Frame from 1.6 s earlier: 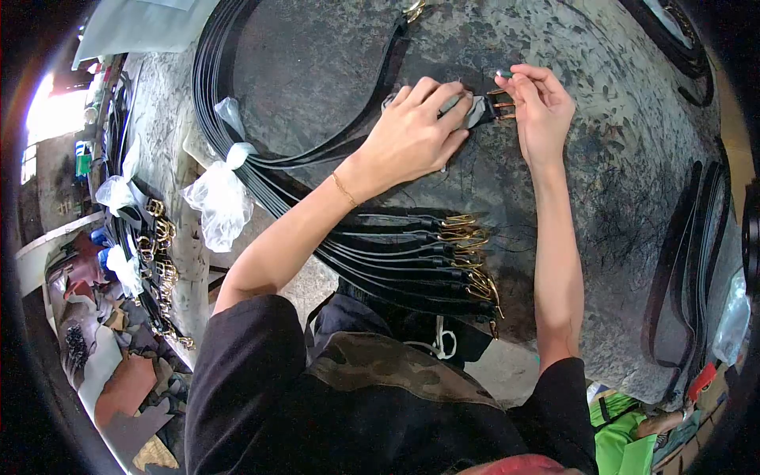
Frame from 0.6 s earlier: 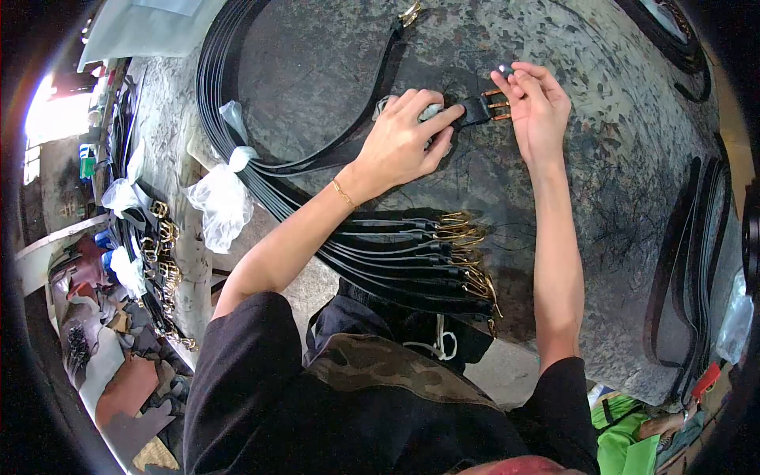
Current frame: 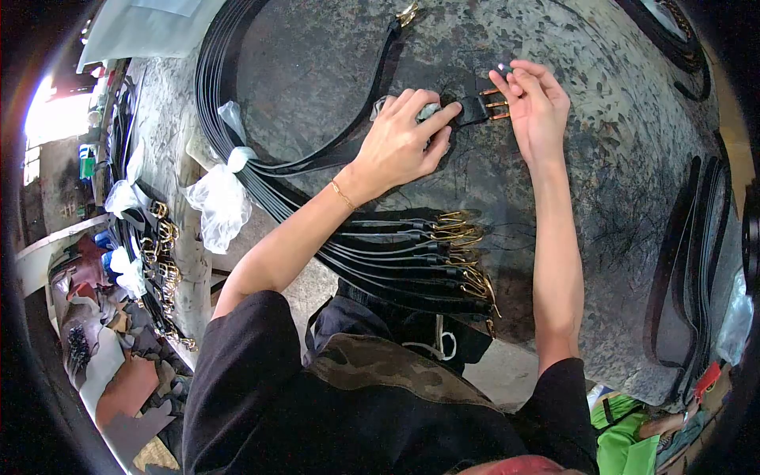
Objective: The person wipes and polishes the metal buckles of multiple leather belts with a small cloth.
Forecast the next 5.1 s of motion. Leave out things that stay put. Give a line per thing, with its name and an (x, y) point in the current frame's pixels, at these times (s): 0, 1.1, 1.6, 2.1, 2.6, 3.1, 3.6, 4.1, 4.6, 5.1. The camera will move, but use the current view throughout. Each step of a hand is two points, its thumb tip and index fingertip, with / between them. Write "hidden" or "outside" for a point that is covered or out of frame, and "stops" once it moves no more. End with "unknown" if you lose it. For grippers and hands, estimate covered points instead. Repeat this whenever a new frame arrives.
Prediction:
small grey cloth: (426, 112) (425, 112) (427, 116) (432, 127) (438, 136) (434, 123) (439, 112) (438, 113) (413, 112) (469, 136)
small green lighter: (505, 70) (503, 70) (485, 78) (486, 77) (484, 79) (498, 72) (506, 69) (513, 89) (521, 82) (498, 106)
left hand: (443, 131)/(458, 109) (444, 128)/(456, 108) (442, 132)/(453, 119) (454, 123)/(451, 96) (438, 105)/(435, 99) (446, 120)/(454, 102) (457, 135)/(471, 114) (456, 136)/(463, 119) (487, 120)/(488, 108) (468, 112)/(466, 106)
right hand: (518, 70)/(511, 61) (515, 72)/(509, 63) (494, 77)/(491, 70) (495, 76)/(491, 70) (493, 78)/(490, 71) (510, 74)/(504, 64) (519, 73)/(512, 64) (519, 89)/(514, 83) (530, 81)/(525, 74) (504, 104)/(502, 101)

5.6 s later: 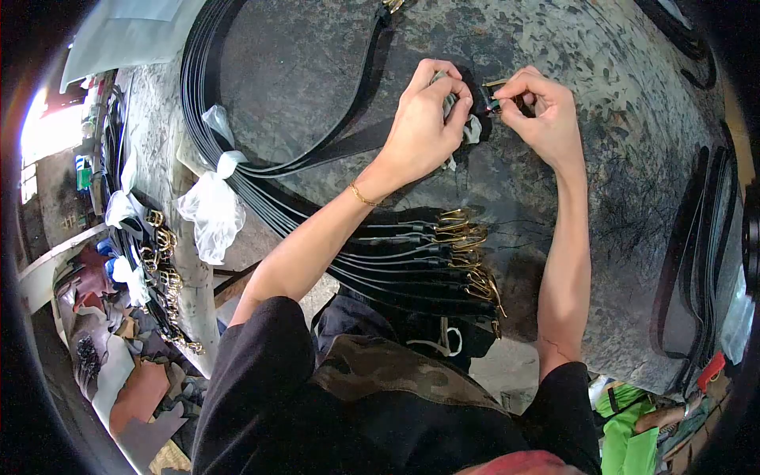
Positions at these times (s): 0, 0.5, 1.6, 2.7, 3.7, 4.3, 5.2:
small grey cloth: (465, 128) (468, 122) (489, 137) (477, 133) (445, 162) (439, 161) (467, 146)
black leather belt with gold buckle: (475, 99) (475, 97) (480, 103) (477, 99) (467, 105) (459, 110) (471, 99)
small green lighter: (494, 106) (511, 81) (537, 61) (489, 84) (485, 90) (472, 109) (517, 70)
left hand: (467, 103)/(463, 98) (461, 106)/(457, 86) (489, 133)/(482, 127) (462, 103)/(460, 98) (446, 132)/(444, 127) (440, 131)/(439, 125) (424, 132)/(444, 112)
right hand: (501, 104)/(501, 97) (520, 79)/(514, 72) (548, 65)/(541, 56) (496, 83)/(493, 80) (491, 88)/(490, 84) (479, 107)/(478, 101) (529, 68)/(524, 59)

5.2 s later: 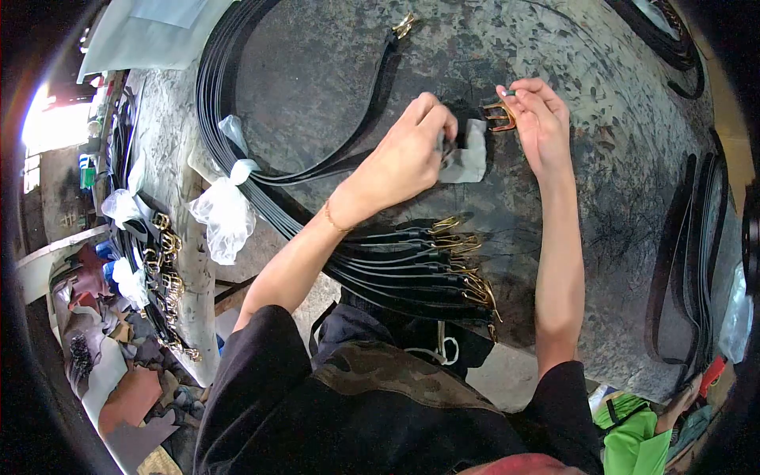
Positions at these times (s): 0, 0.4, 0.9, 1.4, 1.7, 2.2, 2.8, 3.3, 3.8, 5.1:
small grey cloth: (464, 160) (500, 158) (498, 156) (444, 211) (452, 170) (448, 159) (461, 149) (462, 153) (464, 147) (477, 137)
small green lighter: (509, 93) (524, 88) (531, 86) (526, 86) (528, 84) (502, 78) (492, 86) (482, 99) (487, 95) (514, 82)
left hand: (426, 148)/(444, 130) (477, 150)/(480, 107) (488, 142)/(480, 88) (418, 203)/(428, 182) (433, 139)/(427, 133) (451, 120)/(447, 100) (463, 100)/(463, 92) (461, 99)/(458, 95) (456, 93)/(447, 87) (449, 98)/(450, 91)
right hand: (520, 90)/(515, 82) (534, 90)/(528, 84) (540, 89)/(537, 84) (535, 88)/(531, 83) (538, 85)/(534, 81) (514, 79)/(512, 72) (500, 86)/(498, 81) (486, 101)/(487, 96) (492, 93)/(491, 88) (524, 82)/(519, 77)

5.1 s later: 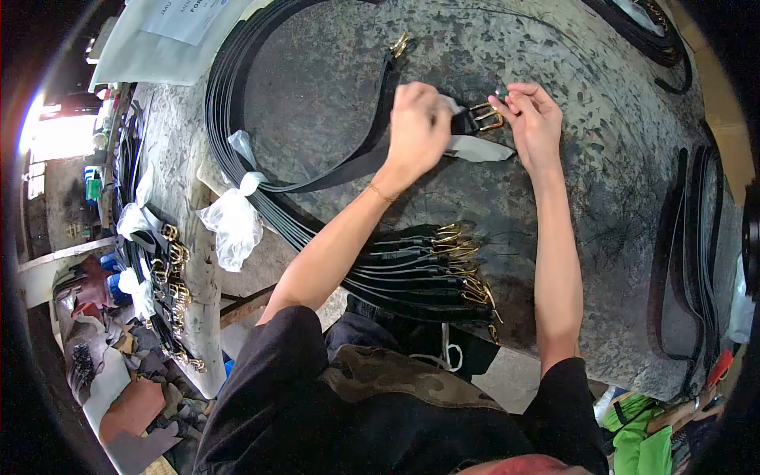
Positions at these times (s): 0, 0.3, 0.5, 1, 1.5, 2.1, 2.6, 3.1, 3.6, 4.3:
small grey cloth: (470, 146) (478, 167) (478, 165) (472, 164) (465, 165) (450, 160) (449, 162) (448, 162) (451, 162) (466, 151)
black leather belt with gold buckle: (463, 122) (466, 125) (465, 122) (462, 124) (461, 123) (452, 127) (448, 128) (447, 128) (449, 125) (459, 122)
small green lighter: (502, 93) (494, 105) (485, 117) (478, 124) (491, 106) (461, 113) (455, 118) (453, 120) (460, 113) (485, 93)
left hand: (443, 111)/(443, 105) (466, 136)/(463, 119) (467, 138)/(464, 109) (465, 138)/(460, 109) (458, 134)/(462, 111) (435, 124)/(438, 116) (436, 124)/(436, 114) (435, 124)/(436, 115) (430, 124)/(429, 110) (427, 137)/(445, 125)
right hand: (512, 92)/(507, 88) (501, 100)/(499, 99) (490, 113)/(490, 111) (483, 125)/(484, 120) (496, 105)/(496, 103) (467, 113)/(465, 108) (462, 121)/(461, 112) (461, 123)/(459, 114) (466, 114)/(465, 107) (495, 93)/(489, 87)

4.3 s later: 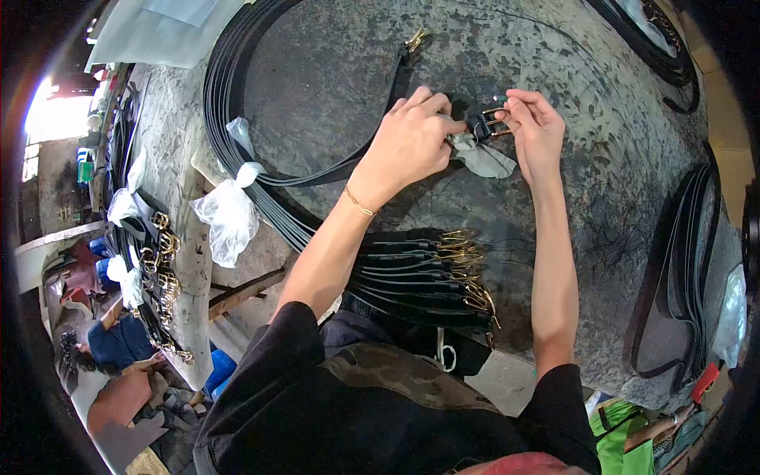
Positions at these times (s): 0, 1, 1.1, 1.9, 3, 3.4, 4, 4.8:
small grey cloth: (477, 156) (426, 201) (427, 201) (442, 209) (438, 208) (426, 200) (428, 203) (421, 190)
small green lighter: (501, 99) (508, 95) (508, 95) (508, 95) (513, 93) (525, 90) (528, 90) (542, 91)
left hand: (439, 138)/(458, 127) (452, 146)/(462, 125) (452, 147)/(462, 126) (473, 147)/(470, 139) (467, 156)/(486, 136) (445, 151)/(456, 121) (447, 147)/(454, 123) (444, 120)/(449, 107)
right hand: (511, 99)/(505, 92) (519, 97)/(513, 90) (519, 98)/(512, 89) (520, 96)/(514, 86) (524, 95)/(518, 87) (536, 95)/(530, 86) (539, 95)/(534, 86) (554, 99)/(548, 88)

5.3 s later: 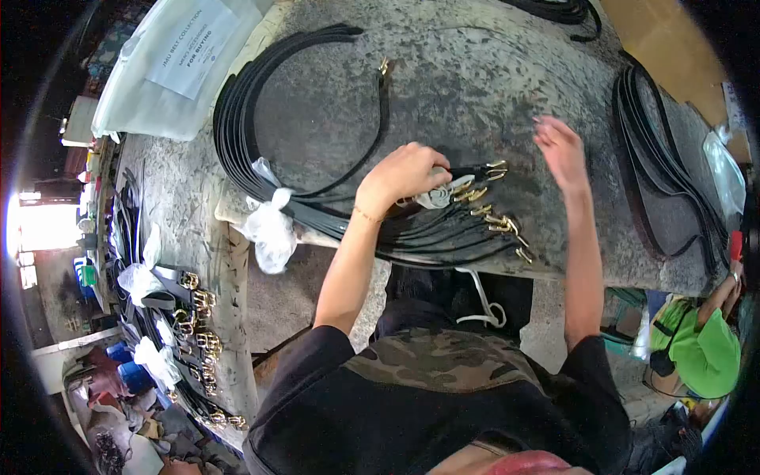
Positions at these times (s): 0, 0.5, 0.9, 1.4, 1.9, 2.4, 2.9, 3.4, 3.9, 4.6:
small grey cloth: (439, 194) (393, 287) (391, 244) (397, 228) (396, 305) (375, 212) (349, 187) (396, 170) stops
black leather belt with gold buckle: (381, 93) (381, 93) (381, 93) (381, 93) (381, 93) (381, 93) (449, 121) stops
small green lighter: (538, 121) (598, 265) (601, 268) (608, 285) (603, 277) (622, 281) (582, 168) (447, 88) (445, 109) (448, 103)
left hand: (444, 177)/(440, 167) (378, 293)/(379, 281) (418, 194)/(414, 172) (403, 206)/(402, 197) (403, 294)/(396, 293) (384, 146)/(372, 141) (437, 139)/(428, 130) (431, 119)/(434, 113) (431, 117)/(430, 113) (428, 116)/(427, 110)
right hand: (546, 128)/(541, 118) (602, 272)/(602, 261) (600, 275)/(603, 267) (605, 290)/(610, 287) (599, 284)/(603, 283) (622, 288)/(622, 279) (592, 174)/(587, 162) (454, 87)/(449, 84) (450, 106)/(446, 101) (451, 103)/(448, 99)

